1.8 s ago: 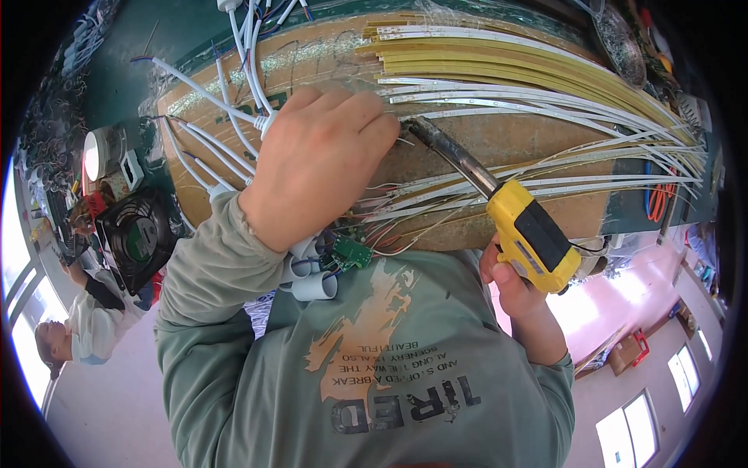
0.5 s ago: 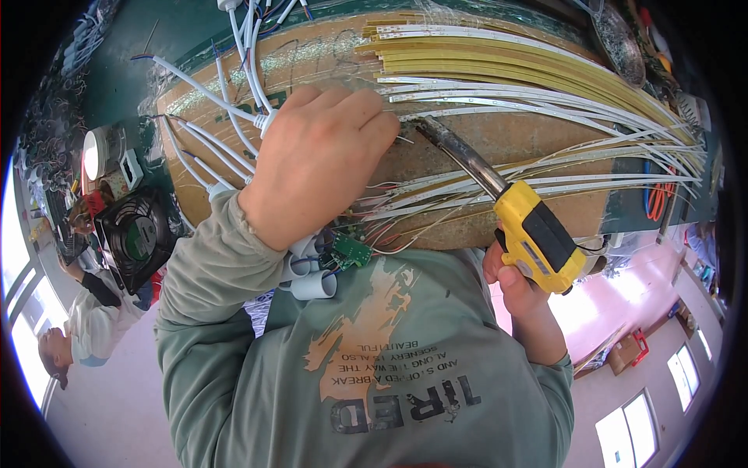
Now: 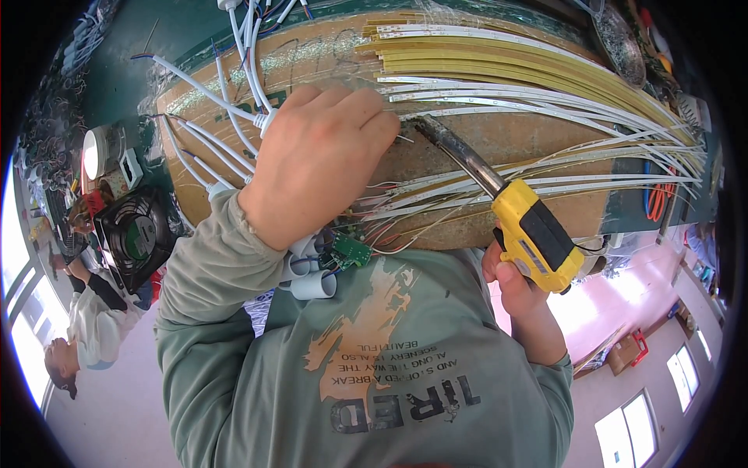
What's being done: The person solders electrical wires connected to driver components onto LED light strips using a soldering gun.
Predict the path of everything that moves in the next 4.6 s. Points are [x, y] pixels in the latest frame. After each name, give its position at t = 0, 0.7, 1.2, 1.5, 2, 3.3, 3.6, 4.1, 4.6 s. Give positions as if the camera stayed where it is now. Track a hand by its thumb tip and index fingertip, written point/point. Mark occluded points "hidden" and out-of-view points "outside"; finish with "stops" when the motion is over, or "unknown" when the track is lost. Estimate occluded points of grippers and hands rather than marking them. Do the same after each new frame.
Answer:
yellow soldering gun: [529, 228] [530, 228] [533, 225] [533, 225] [538, 219] [549, 219] stops
left hand: [367, 141]/[384, 126] [372, 123]/[377, 114] [373, 128]/[378, 117] stops
right hand: [491, 266]/[493, 256] [493, 266]/[498, 217] [497, 264]/[501, 213] [498, 266]/[501, 214] [500, 264]/[502, 217] [520, 266]/[510, 213] [519, 265]/[510, 213] [519, 266]/[513, 211] [510, 265]/[511, 212]

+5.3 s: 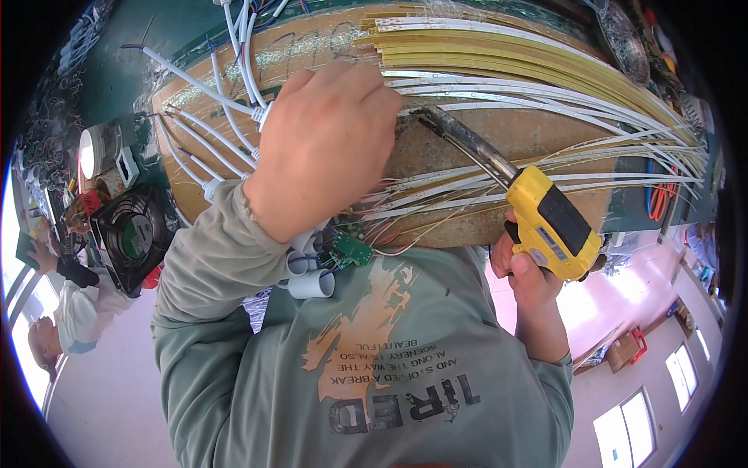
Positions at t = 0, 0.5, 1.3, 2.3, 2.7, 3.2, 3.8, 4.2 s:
yellow soldering gun: [547, 218] [546, 218] hidden [546, 220] [543, 219] [545, 220] [550, 221] [578, 212]

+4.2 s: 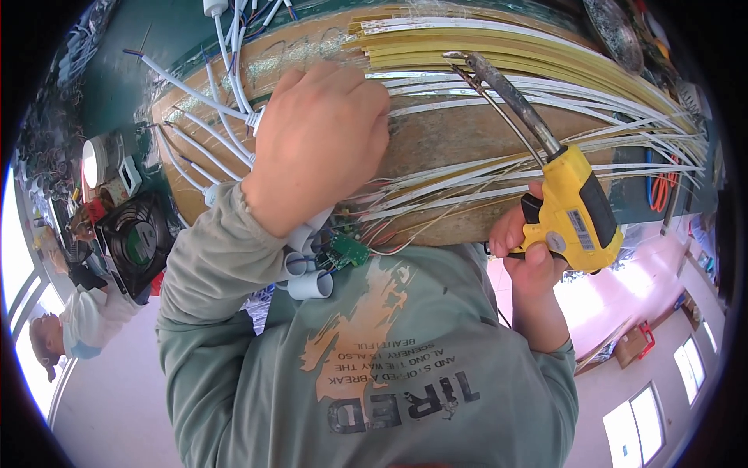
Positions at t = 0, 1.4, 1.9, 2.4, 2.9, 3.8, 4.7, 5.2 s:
yellow soldering gun: [575, 205] [595, 214] [592, 207] [594, 211] [597, 210] [594, 210] [593, 210] [574, 217]
white driver cap with cable: [258, 121] [276, 133] [286, 148] [286, 148] hidden hidden hidden hidden
white driver cap with cable: hidden outside outside outside [226, 106] [254, 97] [266, 105] [257, 99]
pair of white LED strips: [541, 102] [558, 161] [551, 156] stops
left hand: [375, 116]/[371, 113] [342, 205]/[349, 168] outside [158, 81]/[155, 45] [348, 128]/[355, 92] [359, 129]/[364, 118] [368, 146]/[372, 137] [369, 126]/[375, 117]
right hand: [539, 256]/[527, 179] [562, 255]/[555, 172] [553, 242]/[552, 168] [557, 246]/[554, 170] [557, 243]/[556, 168] [553, 244]/[552, 167] [550, 246]/[548, 167] [531, 260]/[528, 180]

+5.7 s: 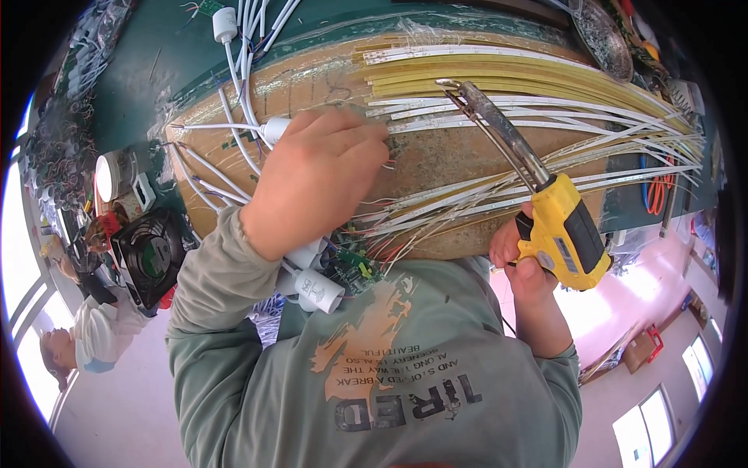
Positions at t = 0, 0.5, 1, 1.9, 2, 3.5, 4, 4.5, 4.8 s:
yellow soldering gun: [566, 227] [560, 236] [533, 246] [527, 234] [527, 234] [533, 237] [532, 238] [528, 234] [534, 239]
left hand: [368, 163]/[375, 156] [366, 161]/[375, 152] [364, 154]/[376, 145] stops
right hand: [523, 268]/[521, 194] [520, 278]/[520, 203] [490, 283]/[490, 276] [493, 277]/[495, 232] [494, 278]/[496, 231] [498, 276]/[500, 226] [495, 280]/[499, 227] [492, 275]/[493, 242] [498, 281]/[501, 227]

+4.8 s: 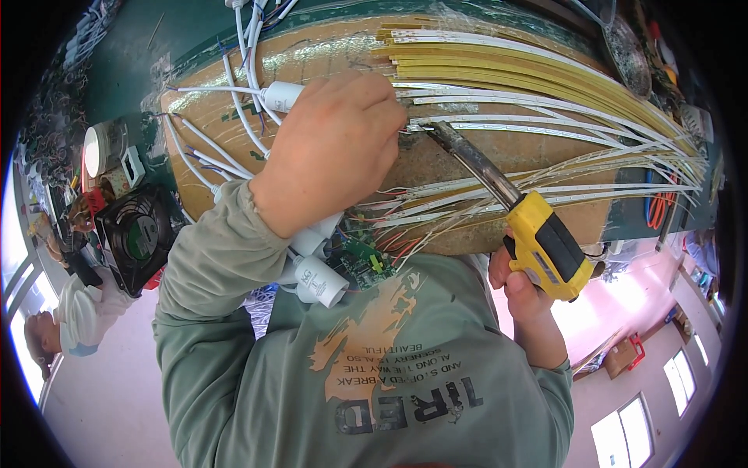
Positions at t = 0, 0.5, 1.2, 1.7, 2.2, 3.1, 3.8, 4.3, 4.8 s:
yellow soldering gun: [543, 241] [535, 236] [541, 258] [543, 252] [543, 251] [539, 247] stops
right hand: [507, 281]/[509, 226] [499, 272]/[497, 256] [499, 291]/[501, 276] [502, 280]/[503, 275] [499, 275]/[501, 271] stops

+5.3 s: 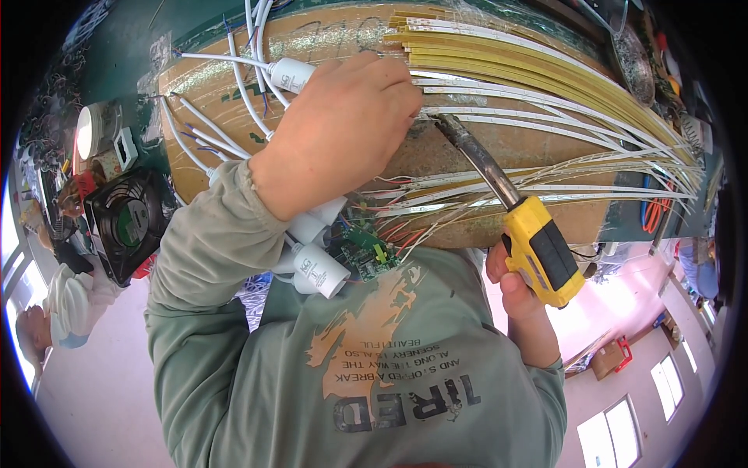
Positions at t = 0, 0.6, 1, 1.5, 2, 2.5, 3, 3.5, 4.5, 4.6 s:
yellow soldering gun: [540, 246] [575, 219] [593, 194] [580, 223] [579, 224] [575, 225] [551, 237] [528, 244] [685, 253] [675, 181]
white LED strip: [554, 128] [554, 128] [554, 128] [554, 128] [559, 131] [553, 144] [553, 137] [552, 136] [567, 139] [567, 139]
right hand: [494, 274]/[495, 269] [552, 263]/[529, 207] [592, 225]/[559, 187] [547, 267]/[535, 200] [544, 270]/[533, 199] [541, 271]/[530, 201] [510, 279]/[512, 217] [490, 276]/[493, 269] [659, 217]/[666, 197] [654, 185]/[654, 173]

